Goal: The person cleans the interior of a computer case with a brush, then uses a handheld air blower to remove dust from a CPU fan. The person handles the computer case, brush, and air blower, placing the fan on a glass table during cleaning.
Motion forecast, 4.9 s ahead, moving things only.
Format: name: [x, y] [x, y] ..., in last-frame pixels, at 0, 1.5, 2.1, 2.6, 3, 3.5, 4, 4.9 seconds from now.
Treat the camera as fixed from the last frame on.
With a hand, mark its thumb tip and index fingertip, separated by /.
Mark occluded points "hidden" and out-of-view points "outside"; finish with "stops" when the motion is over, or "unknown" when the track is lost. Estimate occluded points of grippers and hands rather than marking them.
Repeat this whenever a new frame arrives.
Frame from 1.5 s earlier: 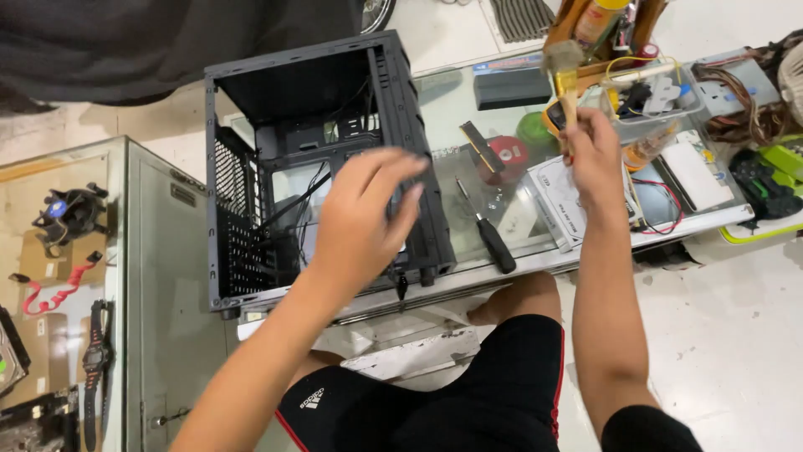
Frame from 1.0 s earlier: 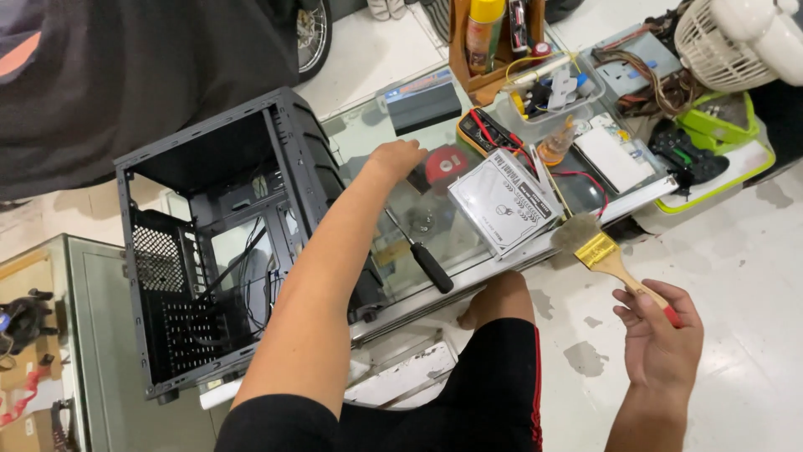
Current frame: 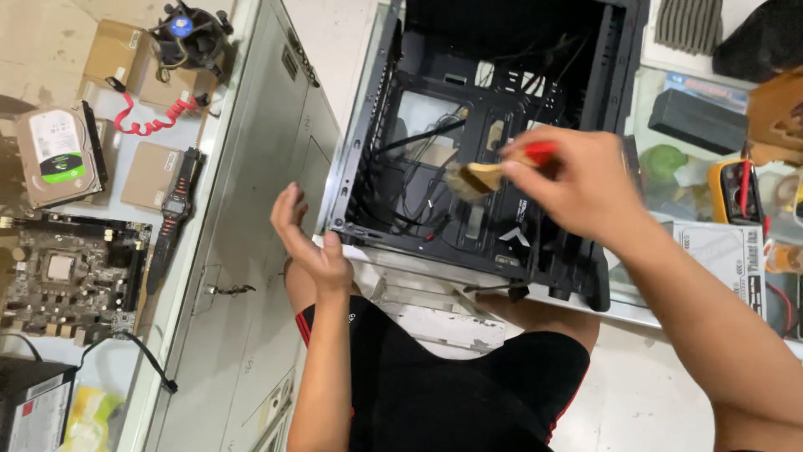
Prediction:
black computer case: [489, 132] [495, 160] [490, 131] [486, 122] [482, 128] [488, 123] stops
paintbrush with red-tipped wooden handle: [499, 169] [464, 82] [429, 181] [430, 15] [444, 51] [479, 9] [469, 32] [475, 20]
left hand: [334, 236]/[294, 191] [276, 217]/[307, 175] [303, 188]/[306, 211] [289, 197]/[304, 193] [287, 195]/[309, 190] [293, 197]/[313, 192] [294, 197]/[311, 194] [307, 195]/[309, 205]
right hand: [504, 169]/[506, 157] [464, 88]/[468, 79] [423, 172]/[430, 177] outside/[441, 3] [443, 28]/[450, 40] outside [477, 7]/[483, 18] [472, 6]/[480, 12]

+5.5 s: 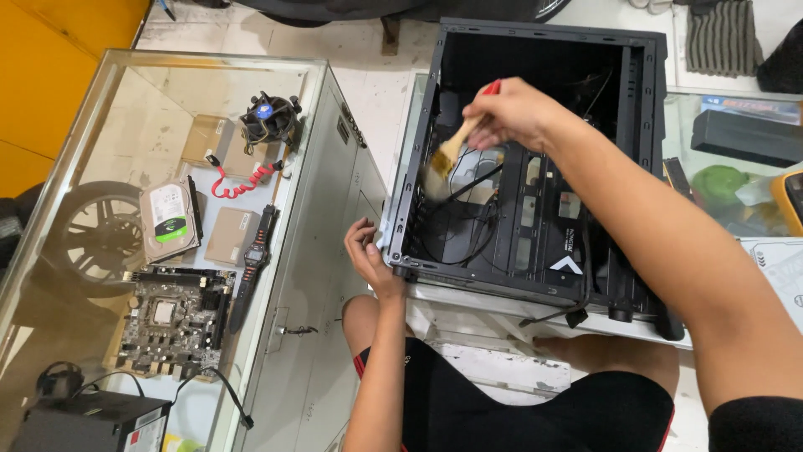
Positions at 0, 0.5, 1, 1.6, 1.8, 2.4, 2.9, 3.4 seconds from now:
black computer case: [533, 169] [536, 166] [539, 174] [551, 187] [543, 187] [514, 171] [541, 193] [535, 179]
paintbrush with red-tipped wooden handle: [459, 138] [460, 133] [478, 141] outside [604, 14] [696, 174] [802, 208] [671, 228]
left hand: [368, 245]/[375, 232] [370, 246]/[380, 232] [350, 242]/[372, 222] [434, 231]/[417, 195] [431, 228]/[412, 191] [423, 224]/[405, 189] [458, 219]/[425, 178] [429, 131]/[422, 113]
right hand: [466, 114]/[467, 121] [466, 117]/[466, 122] [473, 118]/[473, 120] outside outside [717, 127]/[715, 143] outside [679, 256]/[674, 239]

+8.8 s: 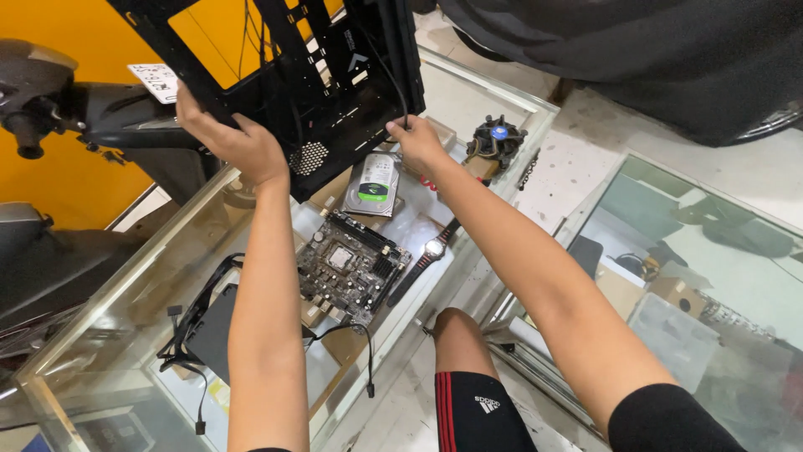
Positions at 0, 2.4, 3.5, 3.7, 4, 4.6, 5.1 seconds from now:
black computer case: [295, 75] [454, 128] hidden hidden hidden hidden hidden
black CPU fan with blue label: [496, 139] [689, 314] [727, 343] [727, 343] [719, 336] [706, 324] [632, 273]
right hand: [393, 120]/[398, 122] [663, 345]/[719, 283] outside outside outside outside outside

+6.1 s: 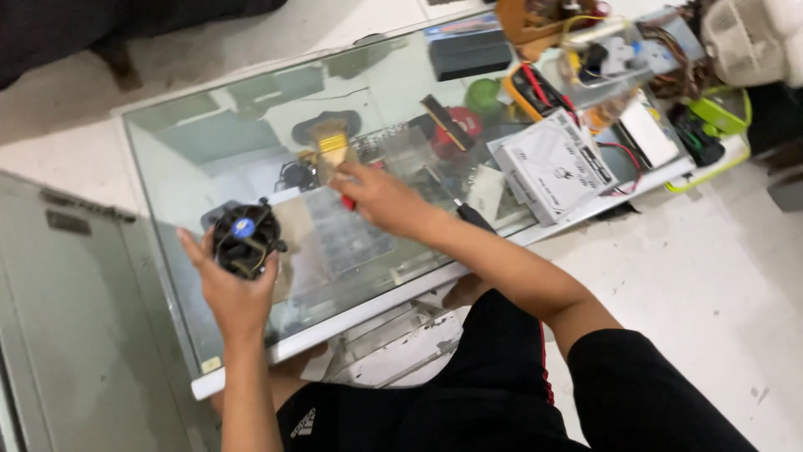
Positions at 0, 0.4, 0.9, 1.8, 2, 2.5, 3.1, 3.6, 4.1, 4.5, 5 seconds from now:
paintbrush with red-tipped wooden handle: [336, 159] [341, 176] stops
white printed cardboard box: [556, 166] [556, 166] [556, 163] [530, 175] [531, 178] [559, 150] [569, 172] stops
black handheld air blower: hidden hidden hidden [587, 168] [582, 171] [745, 177] [629, 211] [444, 283] [379, 313] [352, 363] [339, 376]
black tapered blower nozzle: hidden hidden hidden hidden hidden hidden hidden hidden hidden [417, 287] [403, 312]
left hand: [276, 258]/[180, 231] [305, 264]/[202, 250] [614, 224]/[595, 160] [577, 210]/[569, 188] [575, 208]/[573, 188] [658, 184]/[666, 128] [606, 239]/[579, 214] [435, 269]/[434, 242] [409, 289]/[359, 245] [400, 318]/[342, 277] [392, 330]/[334, 292]
right hand: [351, 198]/[334, 183] [590, 180]/[626, 159] [590, 208]/[618, 190] [558, 206]/[574, 190] [554, 209]/[569, 194] [754, 189]/[770, 190] [672, 84]/[657, 84] [596, 71]/[574, 62] unknown

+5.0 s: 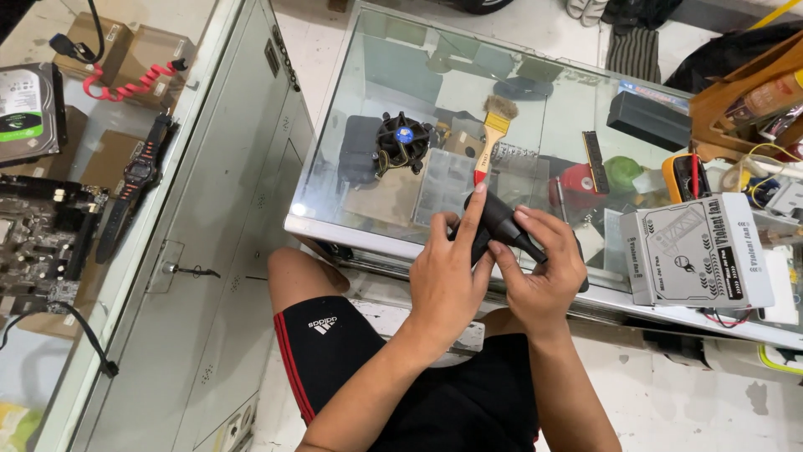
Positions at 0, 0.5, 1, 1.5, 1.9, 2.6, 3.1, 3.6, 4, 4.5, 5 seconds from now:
black CPU fan with blue label: [403, 141] [403, 141] [403, 141] [403, 141] [401, 143] [399, 66] [403, 66] [409, 78] stops
black handheld air blower: [483, 226] [465, 236] [492, 255] [504, 244] [497, 206] [460, 93] [452, 93] [462, 104] stops
black tapered blower nozzle: [522, 239] [416, 201] [446, 210] [471, 198] [468, 168] [438, 62] [430, 67] [438, 80] stops
left hand: [492, 254]/[481, 188] [461, 231]/[460, 202] [489, 226]/[494, 213] [416, 216]/[413, 194] [422, 174]/[369, 103] [411, 92]/[367, 22] [411, 91]/[378, 29] [415, 105]/[390, 42] stops
right hand: [494, 236]/[522, 215] [511, 246]/[511, 217] [504, 253]/[471, 228] [508, 249]/[471, 220] [508, 209]/[470, 194] [465, 99]/[440, 86] [456, 103]/[434, 92] [465, 116]/[443, 105] stops

